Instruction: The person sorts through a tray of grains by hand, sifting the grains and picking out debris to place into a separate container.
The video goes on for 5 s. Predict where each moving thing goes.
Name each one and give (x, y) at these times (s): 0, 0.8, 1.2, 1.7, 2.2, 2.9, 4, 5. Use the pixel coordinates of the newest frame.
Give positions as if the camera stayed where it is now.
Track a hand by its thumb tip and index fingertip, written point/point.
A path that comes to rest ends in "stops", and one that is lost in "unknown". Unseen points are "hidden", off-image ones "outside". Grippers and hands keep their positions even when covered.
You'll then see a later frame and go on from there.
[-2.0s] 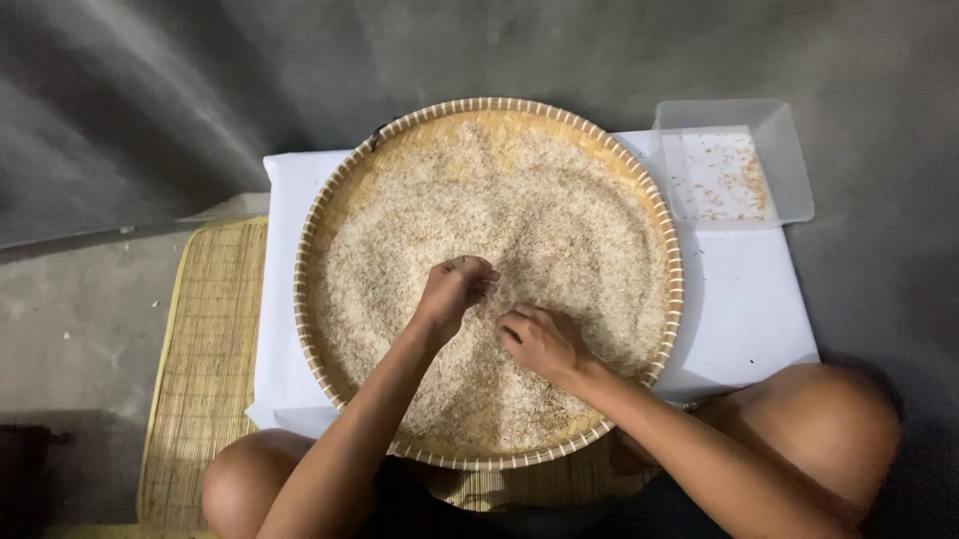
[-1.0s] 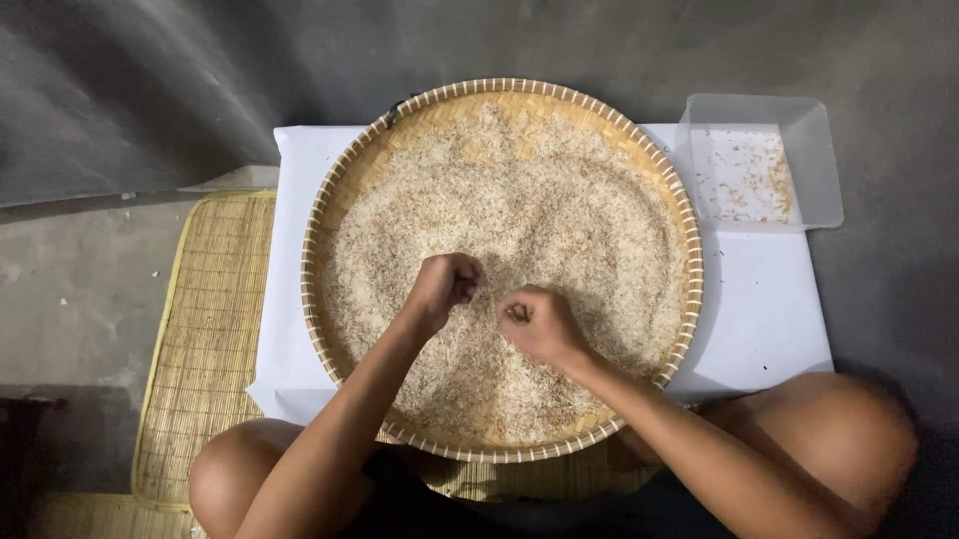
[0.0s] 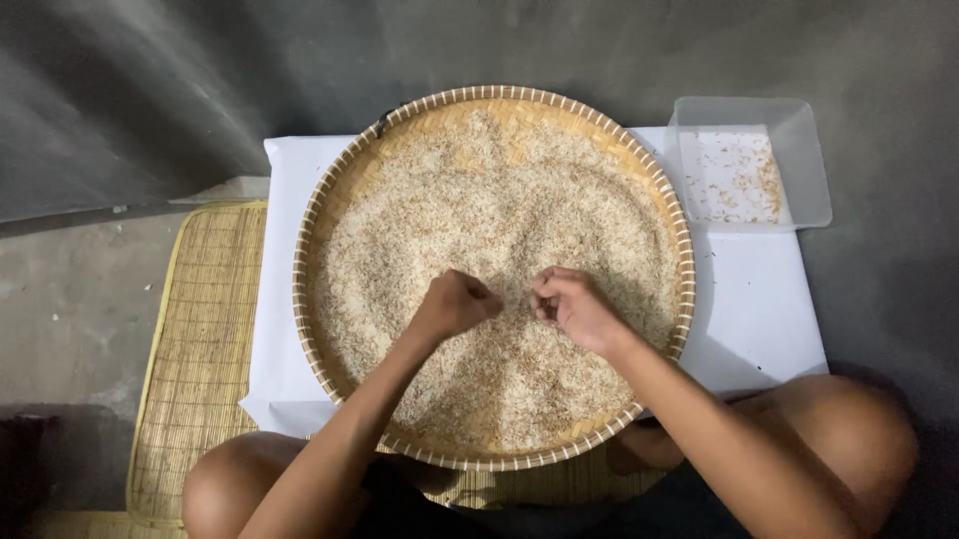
left hand: (502, 309)/(496, 309) (504, 305)/(503, 306) (499, 332)/(502, 333) (496, 319)/(501, 319) (498, 311)/(506, 305) (471, 320)/(474, 320) (458, 307)/(457, 304) (455, 256)/(470, 249)
right hand: (538, 290)/(534, 289) (542, 301)/(535, 297) (539, 339)/(528, 339) (522, 341)/(522, 339) (537, 347)/(529, 347) (538, 313)/(526, 304) (570, 271)/(560, 262) (579, 267)/(572, 255)

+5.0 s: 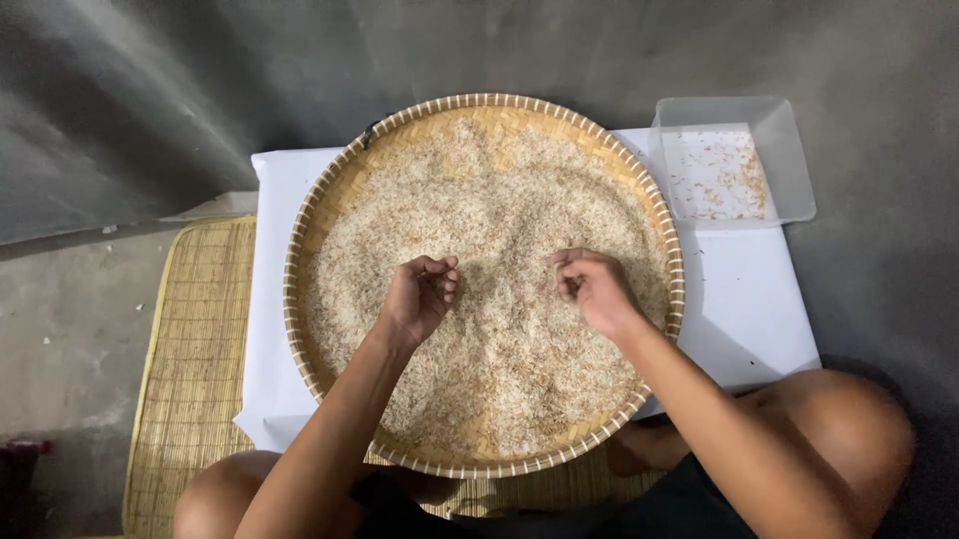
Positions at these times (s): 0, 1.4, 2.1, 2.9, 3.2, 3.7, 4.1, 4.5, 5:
left hand: (441, 263)/(456, 255) (445, 262)/(460, 255) (447, 262)/(461, 257) (483, 303)/(487, 298) (444, 278)/(455, 273) (457, 307)/(456, 307) (426, 273)/(434, 268) (453, 294)/(453, 292) (462, 277)/(465, 280)
right hand: (565, 268)/(558, 257) (551, 281)/(543, 275) (543, 283)/(535, 277) (524, 286)/(519, 274) (516, 281)/(514, 280) (509, 290)/(499, 284) (491, 304)/(491, 299) (528, 264)/(516, 255) (501, 301)/(498, 295)

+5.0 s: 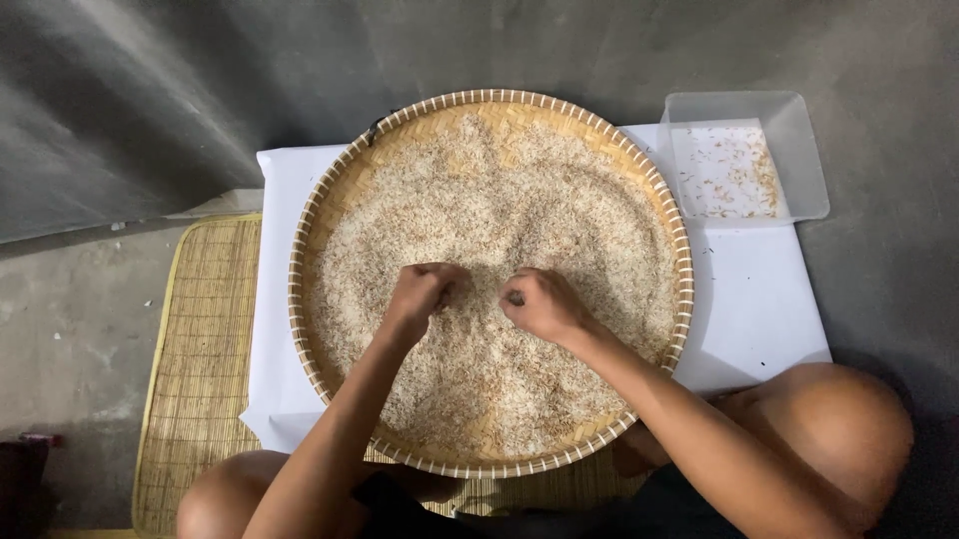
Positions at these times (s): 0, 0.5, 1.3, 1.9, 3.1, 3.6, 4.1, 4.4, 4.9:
left hand: (464, 278)/(467, 281) (479, 283)/(484, 278) (453, 257)/(465, 255) (472, 280)/(470, 281) (450, 278)/(457, 277) (469, 283)/(468, 282) (501, 219)/(506, 236) (763, 86)/(754, 105) (534, 150)/(519, 135)
right hand: (504, 302)/(500, 296) (526, 280)/(519, 273) (532, 276)/(527, 271) (542, 263)/(533, 258) (525, 268)/(518, 261) (526, 270)/(515, 267) (579, 221)/(579, 237) (797, 102)/(771, 129) (642, 198)/(636, 189)

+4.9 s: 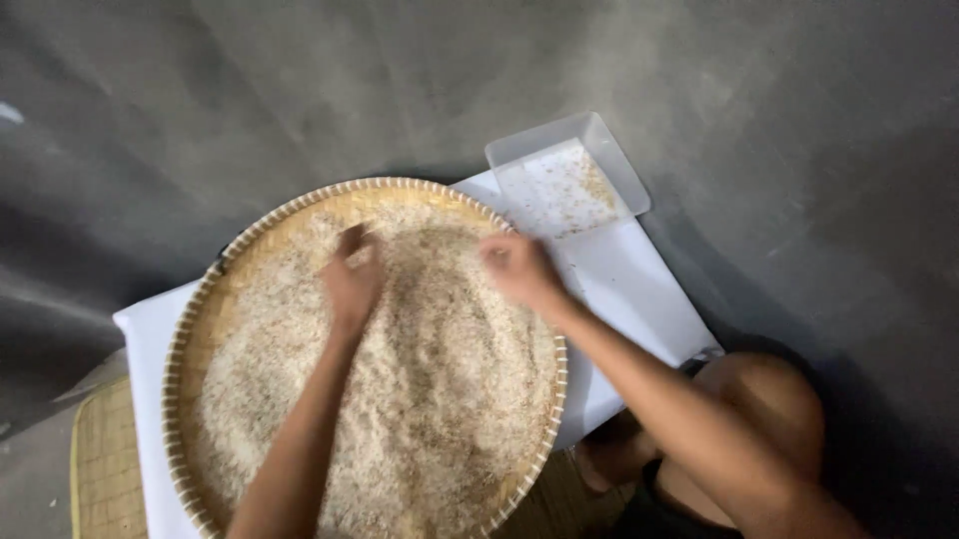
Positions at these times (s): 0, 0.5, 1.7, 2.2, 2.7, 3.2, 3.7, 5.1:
pile of rice grains: (372, 371) (359, 392) (378, 384) (369, 396) (378, 375) (369, 386) (375, 374) (368, 383)
left hand: (378, 240)/(366, 228) (271, 323)/(256, 311) (311, 322)/(331, 316) (388, 469)/(383, 417) (376, 409)/(387, 367) (324, 423)/(313, 372) (415, 458)/(399, 378) (283, 380)/(242, 360)
right hand: (491, 253)/(484, 246) (413, 282)/(430, 252) (417, 289)/(425, 283) (448, 432)/(416, 391) (450, 379)/(386, 338) (462, 343)/(442, 311) (447, 418)/(398, 374) (453, 317)/(461, 275)

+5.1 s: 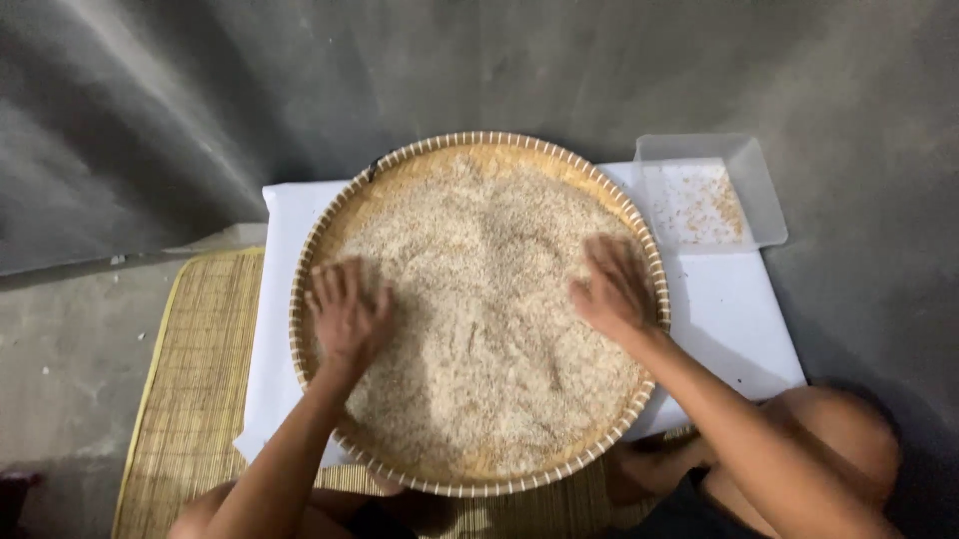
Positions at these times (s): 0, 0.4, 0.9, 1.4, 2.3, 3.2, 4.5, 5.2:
left hand: (394, 291)/(359, 263) (441, 280)/(421, 262) (424, 238)/(415, 238) (450, 203)/(443, 195) (481, 433)/(482, 351) (414, 310)/(404, 267) (480, 287)/(479, 243) (431, 276)/(401, 247)
right hand: (565, 281)/(579, 246) (495, 287)/(499, 268) (494, 237)/(499, 238) (476, 206)/(481, 190) (534, 425)/(502, 336) (557, 272)/(564, 235) (484, 277)/(481, 235) (546, 253)/(568, 216)

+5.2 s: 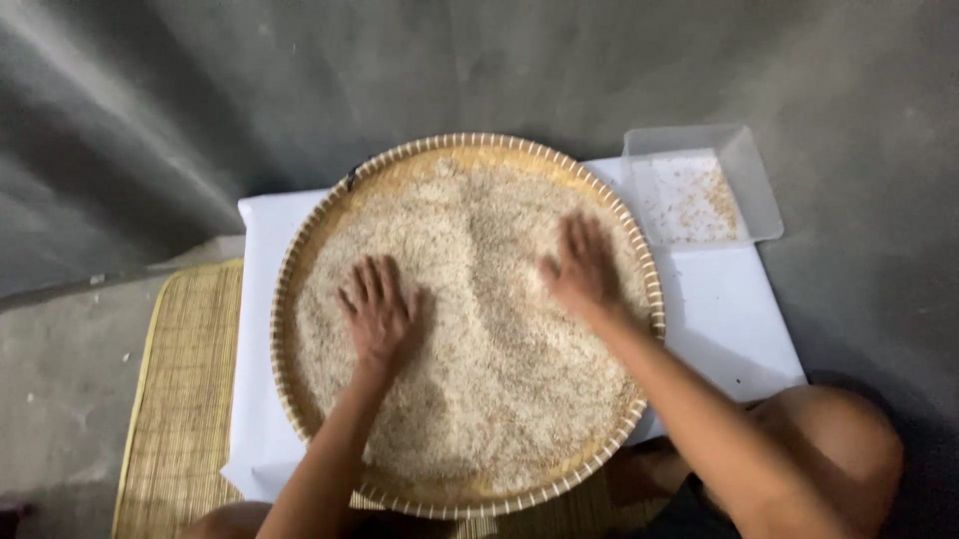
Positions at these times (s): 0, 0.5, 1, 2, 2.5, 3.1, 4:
pile of rice grains: (470, 323) (470, 321) (469, 331) (471, 341) (462, 341) (475, 362) (478, 357)
left hand: (421, 285)/(389, 254) (478, 299)/(454, 262) (459, 294)/(444, 260) (424, 234)/(441, 246) (398, 221)/(394, 202) (459, 246)/(465, 286) (415, 283)/(424, 264)
right hand: (540, 256)/(562, 216) (514, 270)/(530, 239) (512, 269)/(516, 240) (475, 235)/(474, 256) (484, 194)/(476, 177) (468, 262)/(476, 291) (505, 253)/(494, 241)

